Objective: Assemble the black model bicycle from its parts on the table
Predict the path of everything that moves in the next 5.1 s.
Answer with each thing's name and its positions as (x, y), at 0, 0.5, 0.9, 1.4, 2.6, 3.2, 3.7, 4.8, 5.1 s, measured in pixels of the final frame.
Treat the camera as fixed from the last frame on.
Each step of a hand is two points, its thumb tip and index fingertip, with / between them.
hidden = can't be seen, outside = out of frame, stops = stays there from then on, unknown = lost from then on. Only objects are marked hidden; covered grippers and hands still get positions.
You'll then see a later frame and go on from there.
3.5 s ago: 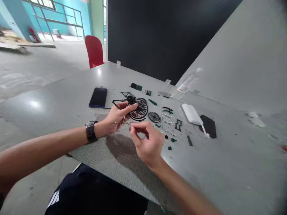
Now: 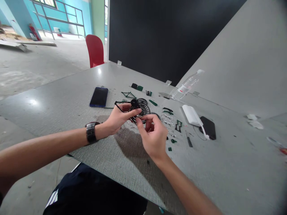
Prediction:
black model bicycle frame with wheel: (135, 109) (134, 110) (133, 109) (135, 110) (136, 111) (138, 116) (141, 120) (141, 122) (141, 123)
left hand: (143, 110)/(139, 112) (141, 108)/(135, 113) (140, 107)/(135, 111) (141, 107)/(136, 111) (142, 110)/(137, 112) (145, 116)/(141, 118) (147, 121)/(145, 122) (147, 124)/(144, 125) (148, 124)/(145, 126)
right hand: (138, 120)/(141, 121) (138, 119)/(144, 119) (156, 112)/(157, 114) (159, 131)/(159, 132) (158, 132)/(159, 135) (166, 124)/(158, 119) (162, 124)/(157, 121) (153, 130)/(152, 128) (152, 131)/(150, 130)

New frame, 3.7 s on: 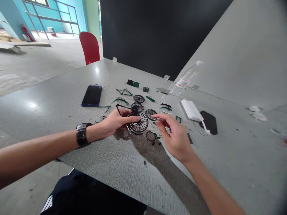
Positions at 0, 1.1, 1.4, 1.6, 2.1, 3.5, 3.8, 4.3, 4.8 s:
left hand: (141, 118)/(140, 119) (142, 121)/(139, 122) (143, 122)/(140, 123) (144, 125)/(141, 125) (144, 125)/(142, 126) (144, 126)/(142, 126) (143, 124)/(141, 125) stops
right hand: (158, 121)/(152, 117) (149, 127)/(147, 126) (148, 129)/(146, 128) (146, 130)/(143, 130) (145, 131)/(143, 130) (148, 129)/(145, 129) (154, 124)/(153, 123) (152, 127)/(150, 125) (158, 124)/(152, 121)

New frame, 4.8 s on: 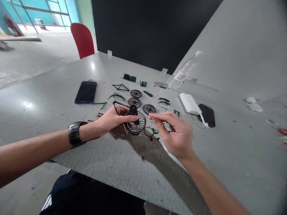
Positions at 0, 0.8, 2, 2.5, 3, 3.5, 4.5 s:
black model bicycle frame with wheel: (132, 117) (133, 118) (134, 121) (135, 123) (134, 121) (134, 119) (132, 115)
left hand: (140, 117)/(138, 119) (140, 118)/(138, 119) (141, 123)/(140, 123) (142, 128)/(141, 126) (141, 123)/(140, 124) (141, 120)/(138, 122) (139, 114)/(135, 117)
right hand: (155, 119)/(149, 116) (152, 122)/(147, 119) (153, 119)/(152, 117) (147, 123)/(141, 122) (149, 121)/(143, 122) (151, 128)/(140, 127) (158, 116)/(156, 111)

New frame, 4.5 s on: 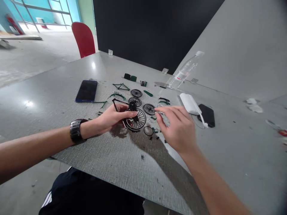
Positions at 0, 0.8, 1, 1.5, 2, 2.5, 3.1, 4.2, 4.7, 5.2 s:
small dark model part: hidden (157, 112) (149, 115) (142, 120) (142, 120) (140, 119) hidden hidden hidden hidden
right hand: (158, 115)/(156, 110) (159, 114)/(156, 113) (153, 119)/(150, 116) (147, 126)/(143, 122) (149, 124)/(143, 121) (146, 125)/(140, 121) (163, 121)/(159, 121) (147, 127)/(147, 128) (149, 123)/(144, 121) (146, 127)/(143, 127)

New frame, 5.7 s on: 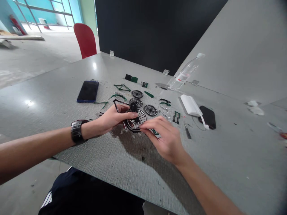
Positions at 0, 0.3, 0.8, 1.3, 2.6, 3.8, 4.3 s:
right hand: (144, 129)/(142, 130) (145, 128)/(142, 126) (145, 128)/(140, 126) (144, 128)/(139, 125) (145, 128)/(141, 124) (144, 130)/(138, 127) (145, 128)/(140, 126)

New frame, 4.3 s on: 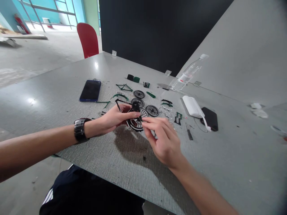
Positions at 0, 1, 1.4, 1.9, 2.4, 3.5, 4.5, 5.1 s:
right hand: (147, 128)/(142, 126) (145, 133)/(138, 128) (148, 129)/(144, 124) (140, 124)/(139, 121) (142, 122)/(140, 121) (145, 128)/(141, 128) (142, 127)/(137, 126) (142, 128)/(137, 125)

